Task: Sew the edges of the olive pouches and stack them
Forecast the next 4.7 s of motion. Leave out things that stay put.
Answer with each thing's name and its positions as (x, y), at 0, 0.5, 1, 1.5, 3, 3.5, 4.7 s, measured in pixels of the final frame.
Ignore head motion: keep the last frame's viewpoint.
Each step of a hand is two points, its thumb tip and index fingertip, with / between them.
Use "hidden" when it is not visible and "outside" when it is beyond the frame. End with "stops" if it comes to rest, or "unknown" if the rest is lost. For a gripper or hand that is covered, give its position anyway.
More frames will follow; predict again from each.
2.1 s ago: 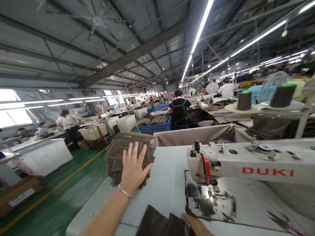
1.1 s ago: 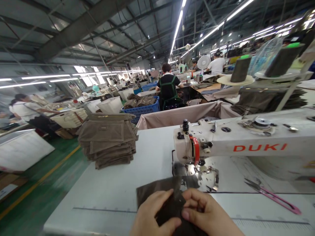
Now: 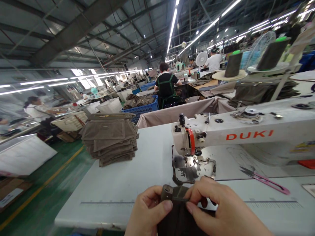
olive zip pouch: (177, 215) (158, 215) (170, 170) (170, 170) (171, 167) (169, 169) (170, 166)
left hand: (172, 203)/(171, 196) (177, 197)/(175, 194) unknown
right hand: (193, 205)/(194, 210) (188, 221)/(175, 222) (190, 171)/(187, 173) (194, 178)/(186, 176) (198, 183)/(192, 180) (197, 188)/(196, 190) (197, 183)/(196, 182)

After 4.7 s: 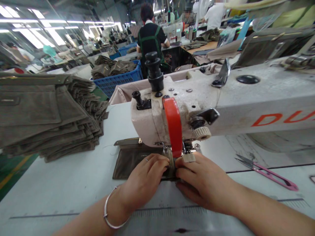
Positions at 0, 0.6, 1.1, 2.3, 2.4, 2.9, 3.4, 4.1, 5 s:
olive zip pouch: (143, 161) (141, 159) (138, 158) (138, 157) (138, 157) (138, 157) (138, 157) (142, 159) (141, 155)
pink thread snips: (267, 174) (267, 174) (256, 165) hidden hidden hidden (199, 155) (242, 163) (242, 163)
left hand: (164, 168)/(171, 165) (164, 172)/(172, 163) (164, 162)/(168, 163) (163, 163)/(170, 164) (163, 163)/(170, 164) (163, 163)/(170, 164) (164, 166)/(170, 167) (167, 171)/(174, 165) (169, 170)/(175, 164)
right hand: (180, 182)/(178, 180) (213, 157)/(210, 152) (238, 168)/(231, 159) (184, 164)/(182, 173) (184, 164)/(183, 174) (181, 164)/(171, 164) (189, 161)/(182, 163) (175, 179)/(171, 178) (177, 183)/(170, 182)

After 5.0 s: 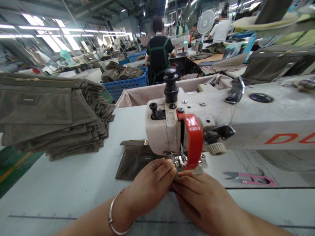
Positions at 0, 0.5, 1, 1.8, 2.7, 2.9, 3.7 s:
olive zip pouch: (145, 162) (147, 162) (146, 160) (144, 146) (137, 159) (140, 191) (156, 195)
left hand: (173, 180)/(179, 174) (172, 185)/(178, 182) (171, 181)/(178, 180) (169, 161)/(174, 160) (156, 166)/(172, 161) (158, 169)/(172, 169) (145, 181)/(139, 171)
right hand: (181, 195)/(173, 193) (190, 196)/(181, 195) (191, 194)/(174, 181) (185, 178)/(175, 166) (184, 186)/(170, 174) (177, 197)/(162, 176) (182, 200)/(174, 189)

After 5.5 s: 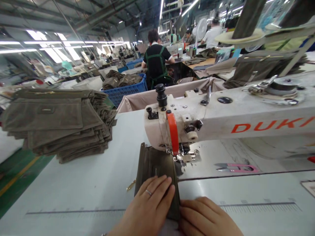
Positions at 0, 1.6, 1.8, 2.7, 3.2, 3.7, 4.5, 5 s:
olive zip pouch: (157, 180) (158, 180) (158, 180) (157, 175) (154, 161) (149, 147) (141, 153) (147, 178)
left hand: (166, 204)/(177, 191) (175, 219)/(183, 221) (175, 214)/(181, 219) (174, 212)/(180, 212) (168, 185)/(176, 184) (167, 161)/(172, 161) (166, 167)/(171, 160) (170, 202)/(174, 188)

